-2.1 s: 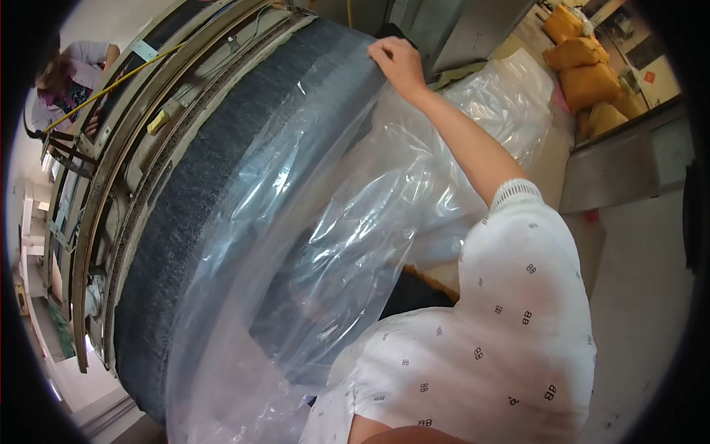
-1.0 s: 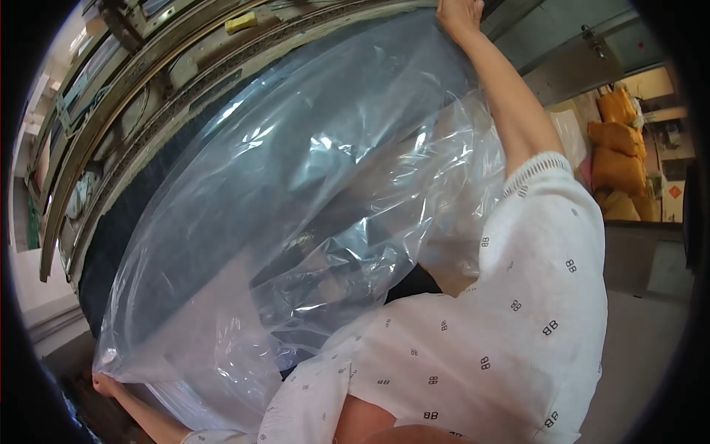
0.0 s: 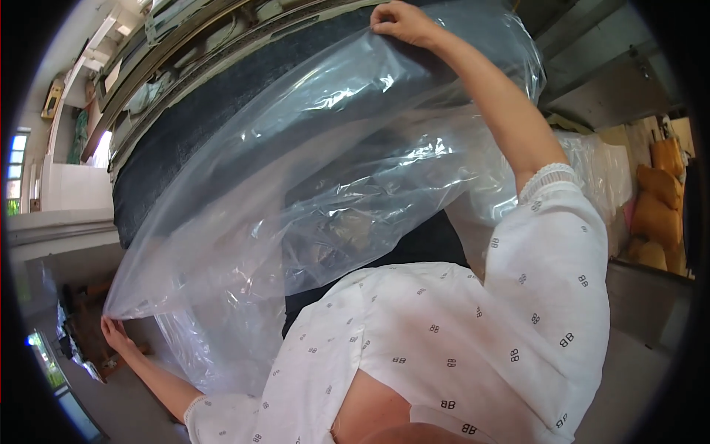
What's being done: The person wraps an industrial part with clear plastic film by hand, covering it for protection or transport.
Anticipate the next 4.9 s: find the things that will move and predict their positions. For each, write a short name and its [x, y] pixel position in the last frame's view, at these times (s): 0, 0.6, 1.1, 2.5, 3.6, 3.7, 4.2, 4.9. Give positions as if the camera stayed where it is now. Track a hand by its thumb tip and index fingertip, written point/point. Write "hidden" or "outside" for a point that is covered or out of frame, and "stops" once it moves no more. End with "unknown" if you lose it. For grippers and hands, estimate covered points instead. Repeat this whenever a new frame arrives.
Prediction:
clear plastic film sheet: [311, 178] [292, 146] [294, 133] [356, 106] [343, 150] [340, 152] [302, 121] [301, 109]
left hand: [103, 318]/[103, 314] [122, 154]/[124, 155] [124, 146]/[122, 151] [116, 187]/[114, 178] [185, 296]/[182, 293] [174, 292]/[171, 289] [128, 158]/[129, 158] [130, 142]/[128, 152]
right hand: [377, 28]/[381, 26] outside outside [468, 31]/[477, 17] [424, 9]/[427, 6] [419, 4]/[420, 4] outside outside

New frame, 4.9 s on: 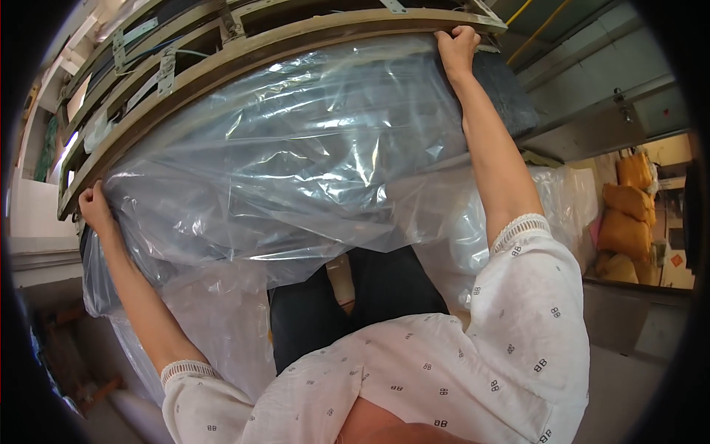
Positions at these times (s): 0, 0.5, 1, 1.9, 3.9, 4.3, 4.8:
clear plastic film sheet: [294, 166] [293, 157] [314, 174] [218, 204] [354, 163] [321, 176] [335, 163]
left hand: [98, 176]/[97, 186] [95, 184]/[96, 185] [258, 250]/[250, 226] [151, 338]/[152, 324] [84, 240]/[84, 243] [70, 245]/[69, 245] [178, 191]/[173, 163]
right hand: [443, 31]/[458, 33] [432, 49]/[443, 52] [468, 91]/[468, 93] [352, 153]/[366, 90] [605, 78]/[623, 82] [516, 104]/[518, 96] [500, 74]/[513, 67]

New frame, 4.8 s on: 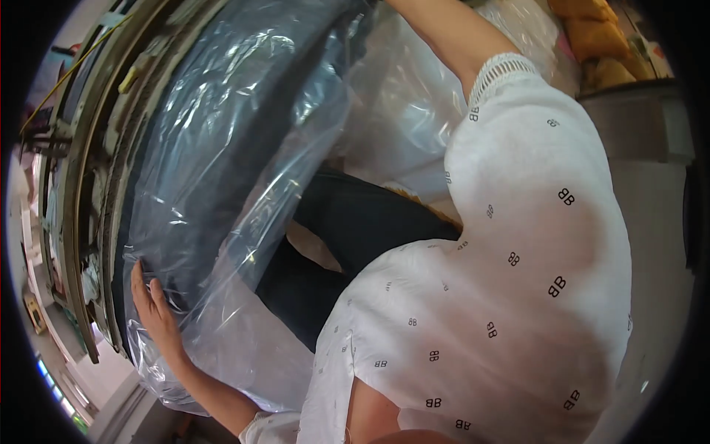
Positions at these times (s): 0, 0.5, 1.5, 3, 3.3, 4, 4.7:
clear plastic film sheet: [233, 166] [220, 161] [219, 135] [216, 146] stops
clear plastic film sheet: [405, 100] [423, 111] [452, 119] [447, 127] [234, 247] [278, 310] [260, 311]
left hand: [145, 291]/[130, 276] [137, 281]/[123, 268] [134, 274]/[121, 263] [47, 132]/[40, 128] unknown
right hand: outside [385, 66]/[392, 73] [579, 137]/[580, 135] unknown

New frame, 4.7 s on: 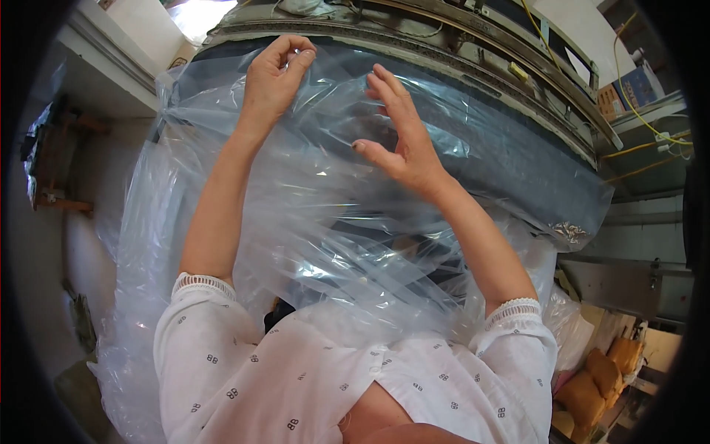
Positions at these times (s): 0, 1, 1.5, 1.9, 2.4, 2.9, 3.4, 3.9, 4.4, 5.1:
clear plastic film sheet: [333, 222] [277, 200] [310, 211] [377, 238] [434, 232] [426, 214] [422, 211] [403, 185] [400, 163] [383, 154]
left hand: [312, 56]/[312, 54] [166, 84]/[163, 84] [161, 73]/[166, 69] [193, 55]/[191, 53] [166, 69]/[162, 69] [149, 78]/[146, 79] [91, 134]/[94, 129] [210, 36]/[210, 39] [235, 26]/[236, 26] [206, 31]/[214, 31]
right hand: [361, 148]/[373, 80] [471, 212]/[449, 243] [451, 243]/[441, 254] [493, 285]/[496, 282] [608, 255]/[609, 253] [566, 197]/[571, 189] [563, 166]/[563, 165] [602, 170]/[604, 169] [596, 160]/[596, 159] [604, 159]/[601, 160]

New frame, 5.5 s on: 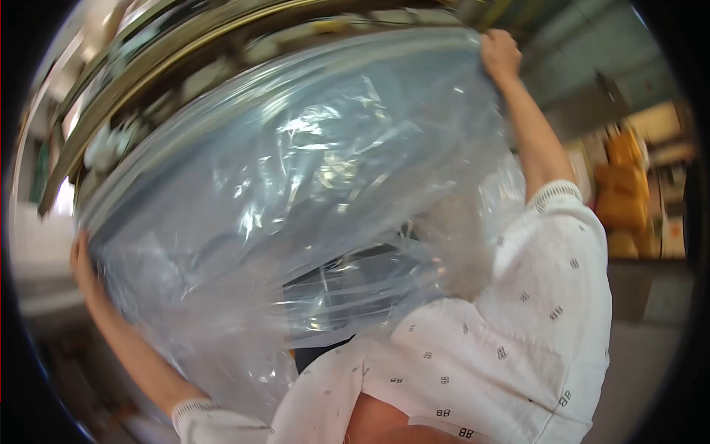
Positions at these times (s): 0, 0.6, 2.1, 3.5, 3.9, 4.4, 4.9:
clear plastic film sheet: [311, 189] [364, 208] [303, 207] [321, 226] [289, 257] [270, 212] [240, 255]
left hand: [80, 236]/[82, 232] [114, 239]/[114, 223] [95, 214]/[95, 213] [162, 188]/[157, 184] [272, 111]/[247, 89] [156, 359]/[144, 360] [88, 296]/[88, 286]
right hand: [486, 36]/[490, 34] [463, 85]/[475, 72] [424, 27]/[426, 27] [516, 70]/[517, 71] [393, 166]/[366, 129] [416, 72]/[411, 59] [322, 76]/[322, 70]

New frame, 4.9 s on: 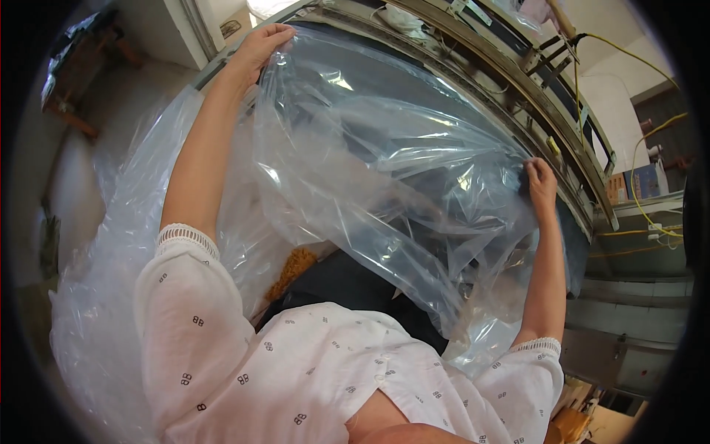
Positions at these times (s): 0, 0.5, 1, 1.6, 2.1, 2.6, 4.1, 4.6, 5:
clear plastic film sheet: [405, 172] [449, 187] [457, 183] [455, 185] [437, 190] [440, 194] [552, 311] [553, 296] [553, 275]
left hand: [292, 32]/[296, 32] [387, 34]/[385, 33] [409, 45]/[396, 34] [385, 34]/[376, 32] [342, 79]/[338, 75] [304, 146]/[318, 130] [561, 277]/[596, 254] [567, 223]/[595, 223] [593, 178]/[604, 163]
right hand: [529, 166]/[529, 163] [568, 199]/[565, 199] [567, 204]/[566, 205] [566, 205]/[565, 207] [476, 250]/[485, 213] [526, 225]/[524, 224] [534, 312]/[570, 276] [590, 272]/[610, 260] [594, 272]/[599, 267]

